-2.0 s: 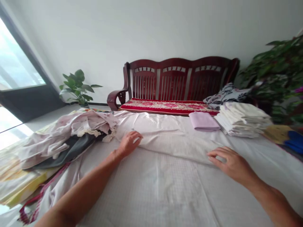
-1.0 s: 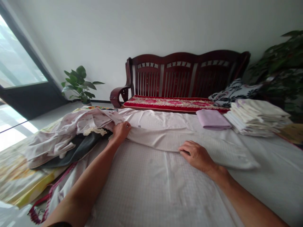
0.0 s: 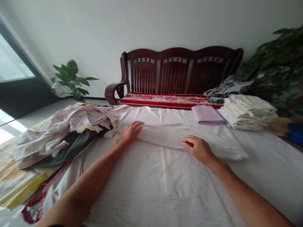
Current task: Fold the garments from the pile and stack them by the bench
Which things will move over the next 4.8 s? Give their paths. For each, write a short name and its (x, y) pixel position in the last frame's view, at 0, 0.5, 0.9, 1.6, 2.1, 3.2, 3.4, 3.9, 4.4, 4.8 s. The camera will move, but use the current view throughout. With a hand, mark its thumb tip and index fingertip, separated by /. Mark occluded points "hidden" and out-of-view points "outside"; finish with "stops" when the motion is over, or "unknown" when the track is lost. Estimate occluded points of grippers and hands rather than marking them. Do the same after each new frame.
left hand: (141, 127)/(143, 123) (149, 130)/(149, 127) (172, 142)/(171, 132) (133, 129)/(129, 123) (179, 135)/(182, 130) (149, 129)/(148, 122) (135, 127)/(134, 122) (127, 125)/(126, 125) (129, 120)/(128, 117) (123, 121)/(123, 123)
right hand: (183, 143)/(180, 144) (187, 136)/(182, 132) (180, 144)/(179, 134) (200, 138)/(201, 131) (210, 136)/(212, 130) (212, 138)/(216, 133) (212, 137)/(217, 133) (207, 135)/(202, 130) (192, 138)/(184, 136) (191, 142)/(183, 140)

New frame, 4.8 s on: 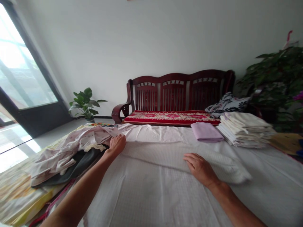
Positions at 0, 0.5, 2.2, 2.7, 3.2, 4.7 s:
white ribbed pants: (180, 156) (193, 159) hidden (183, 155) (183, 157) (185, 159)
left hand: (125, 140)/(125, 141) (156, 136)/(154, 138) (138, 148)/(138, 141) (145, 139)/(150, 140) (139, 146)/(142, 144) (147, 153)/(147, 144)
right hand: (190, 161)/(182, 159) (171, 164)/(169, 150) unknown

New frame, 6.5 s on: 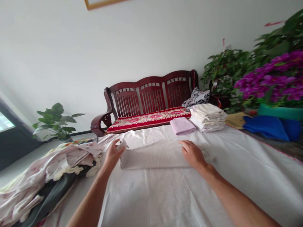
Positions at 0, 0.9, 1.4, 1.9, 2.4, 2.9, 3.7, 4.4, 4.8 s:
white ribbed pants: (163, 156) (176, 154) (173, 155) (169, 154) (172, 152) (177, 152) stops
left hand: (125, 146)/(120, 140) (138, 158)/(137, 151) (135, 155)/(133, 148) (131, 152)/(131, 146) (143, 159)/(145, 152) (153, 165)/(153, 152) (153, 168)/(161, 162) (148, 153)/(148, 149) (156, 149)/(156, 152)
right hand: (184, 146)/(178, 141) (159, 156)/(158, 154) (147, 152)/(149, 147) (158, 140)/(158, 133) (180, 136)/(180, 130) (188, 135)/(189, 130) (199, 142)/(198, 136) (198, 146)/(207, 144) (198, 147)/(205, 146)

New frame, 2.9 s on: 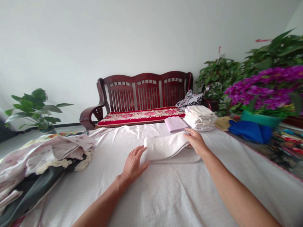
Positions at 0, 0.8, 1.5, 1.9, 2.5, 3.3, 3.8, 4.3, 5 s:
white ribbed pants: (170, 149) (172, 149) (172, 150) (172, 150) (141, 150) (145, 152) (140, 153) (138, 153) (136, 153)
left hand: (147, 160)/(148, 148) (147, 163)/(155, 158) (143, 148)/(143, 144) (151, 145)/(150, 148) (120, 147)/(118, 145) (132, 152)/(130, 143) (126, 154)/(125, 146) (110, 152)/(112, 153) (115, 149)/(114, 148)
right hand: (182, 133)/(183, 129) (191, 140)/(191, 134) (190, 143)/(197, 142) (189, 144)/(196, 144) (159, 140)/(162, 137) (153, 148)/(153, 139) (153, 147)/(153, 140) (158, 144)/(157, 135) (148, 146)/(146, 138)

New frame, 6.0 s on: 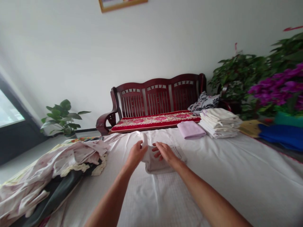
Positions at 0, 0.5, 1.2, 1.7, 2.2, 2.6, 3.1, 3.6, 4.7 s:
white ribbed pants: (160, 158) (160, 154) (163, 150) (153, 158) (155, 160) (153, 159) (152, 159) (153, 160) (149, 161)
left hand: (147, 146)/(147, 147) (153, 149)/(155, 144) (171, 162)/(166, 147) (130, 160)/(126, 152) (134, 172)/(136, 169) (130, 172)/(136, 169) (126, 172)/(131, 170) (126, 174)/(131, 173) (132, 158)/(127, 156)
right hand: (156, 142)/(152, 145) (163, 146)/(161, 143) (166, 143)/(166, 137) (169, 147)/(165, 145) (183, 159)/(174, 159) (178, 155)/(172, 155) (180, 158)/(173, 158) (183, 162)/(175, 163) (158, 162)/(155, 151)

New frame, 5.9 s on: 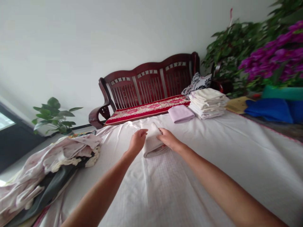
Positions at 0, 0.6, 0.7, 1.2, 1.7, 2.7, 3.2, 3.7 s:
left hand: (145, 135)/(148, 131) (156, 140)/(154, 133) (157, 141)/(155, 134) (152, 144)/(152, 136) (150, 154)/(150, 142) (148, 156)/(156, 145) (148, 154)/(153, 147) (153, 150)/(152, 144)
right hand: (156, 138)/(154, 132) (164, 138)/(163, 131) (165, 135)/(164, 131) (159, 140)/(157, 133) (159, 138)/(156, 133) (158, 138)/(157, 133) (156, 139)/(155, 137) (159, 143)/(154, 143)

